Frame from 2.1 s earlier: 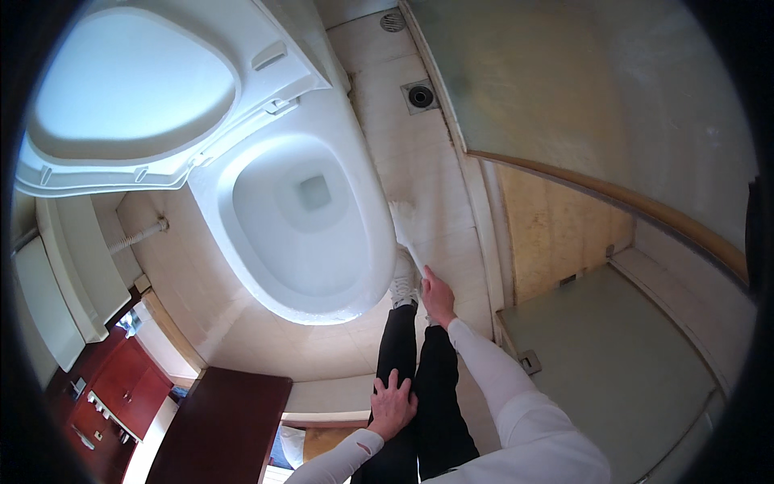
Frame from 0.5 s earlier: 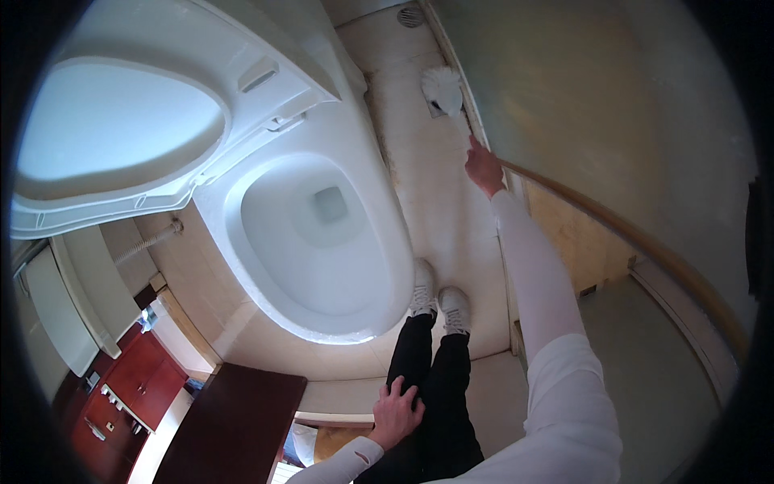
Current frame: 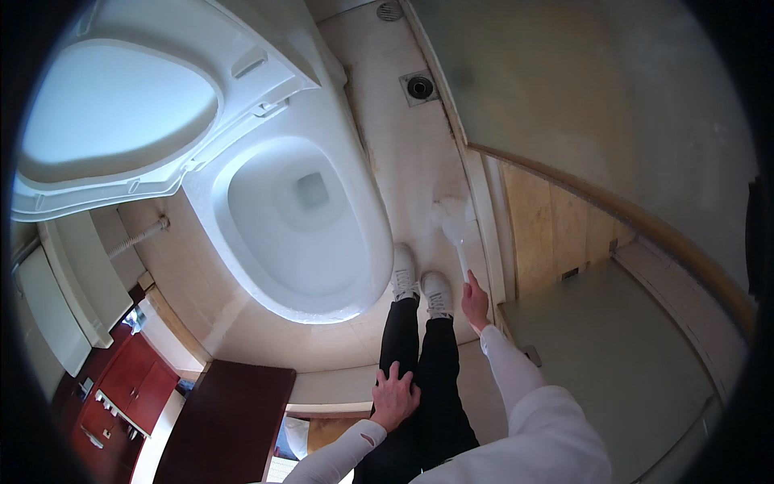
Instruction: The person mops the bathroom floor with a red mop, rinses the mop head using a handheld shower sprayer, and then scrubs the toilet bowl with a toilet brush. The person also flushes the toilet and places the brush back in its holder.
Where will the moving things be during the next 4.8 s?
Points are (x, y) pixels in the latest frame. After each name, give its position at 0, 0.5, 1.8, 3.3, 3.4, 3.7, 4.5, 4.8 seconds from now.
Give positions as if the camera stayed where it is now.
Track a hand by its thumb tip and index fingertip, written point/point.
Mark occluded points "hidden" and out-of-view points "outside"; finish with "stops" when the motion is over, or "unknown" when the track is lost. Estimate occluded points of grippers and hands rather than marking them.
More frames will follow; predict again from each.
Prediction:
white toilet brush: (456, 234) (443, 151) (366, 73) (369, 222) (373, 220) (355, 247) (341, 197) (319, 212)
left hand: (414, 387)/(411, 376) (411, 386)/(409, 375) (406, 381)/(403, 371) (387, 417)/(379, 408) (386, 417)/(379, 409) (370, 414)/(367, 406) (344, 425)/(345, 417) (340, 426)/(342, 418)
right hand: (465, 281)/(470, 266) (455, 216)/(461, 199) (387, 114)/(388, 100) (426, 292)/(441, 297) (431, 294)/(446, 301) (427, 329)/(435, 351) (346, 245)/(353, 248) (355, 253)/(355, 247)

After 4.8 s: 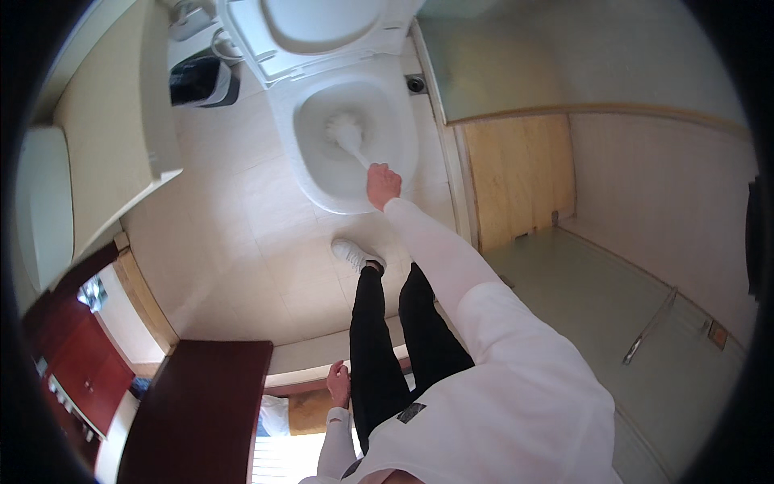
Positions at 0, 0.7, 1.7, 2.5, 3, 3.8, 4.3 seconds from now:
white toilet brush: (353, 144) (340, 180) (388, 149) (484, 217) (465, 199) (483, 159) outside
left hand: (343, 366)/(342, 361) (352, 357)/(351, 352) (346, 370)/(344, 362) (143, 124)/(157, 116) outside outside outside
right hand: (376, 177)/(375, 173) (393, 269)/(396, 266) (411, 204)/(412, 212) (467, 250)/(458, 262) (448, 240)/(434, 257) (450, 232)/(435, 243) outside

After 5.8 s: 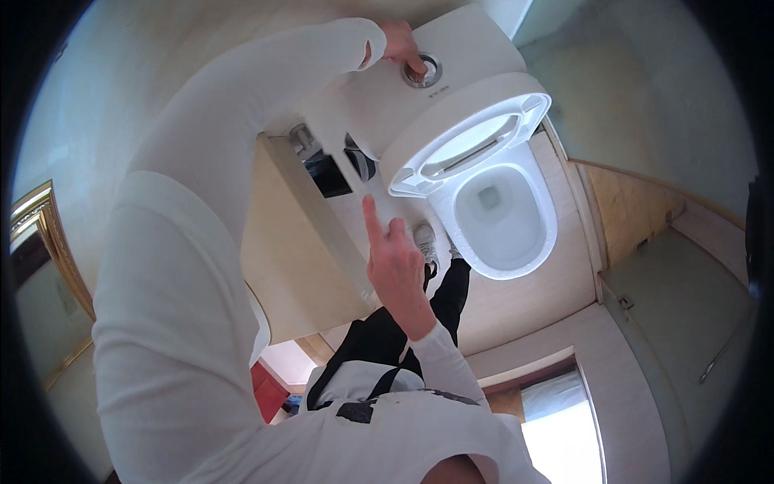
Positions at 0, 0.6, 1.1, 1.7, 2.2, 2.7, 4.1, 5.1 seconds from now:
white toilet brush: (336, 148) (354, 239) (348, 185) (367, 189) (389, 228) (359, 97) (449, 276) (278, 347)
left hand: (420, 71)/(394, 59) (419, 72)/(401, 62) (244, 118)/(252, 156) (338, 367)/(350, 384) (339, 408)/(348, 419) (367, 414)/(378, 424) (400, 401)/(404, 398) (368, 411)/(368, 410)
right hand: (381, 244)/(375, 200) (379, 320)/(384, 292) (384, 291)/(385, 260) (403, 264)/(402, 234) (413, 317)/(416, 291) (385, 144)/(388, 137) (446, 308)/(451, 304) (274, 353)/(275, 349)

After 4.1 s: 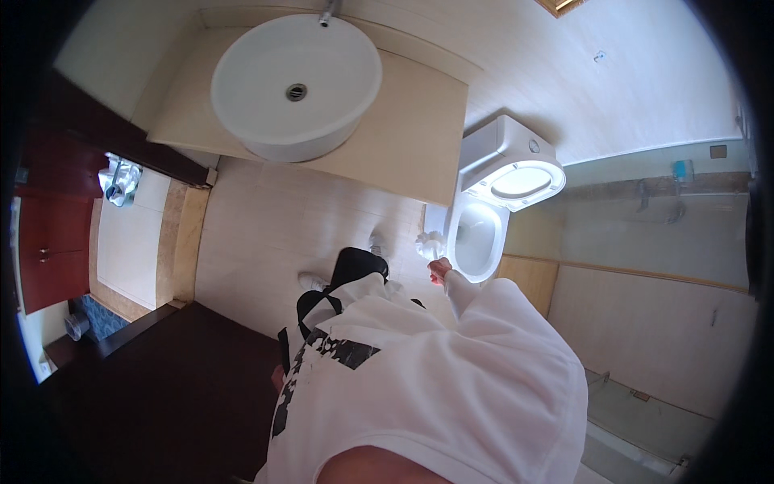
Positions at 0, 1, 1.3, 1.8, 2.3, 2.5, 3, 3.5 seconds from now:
white toilet brush: (432, 250) (177, 211) (122, 218) (95, 199) (103, 189) (111, 184) (123, 189) (119, 201)
left hand: (284, 360)/(287, 360) (232, 358)/(233, 356) (204, 335)/(207, 335) (69, 261)/(74, 260) (66, 195)/(71, 197) (84, 198)/(89, 199) (91, 227)/(93, 226) (91, 222)/(92, 220)
right hand: (427, 267)/(431, 266) (182, 207)/(185, 205) (125, 213)/(130, 213) (94, 194)/(96, 195) (102, 182)/(101, 182) (111, 177)/(110, 176) (112, 193)/(115, 195) (133, 177)/(136, 180)

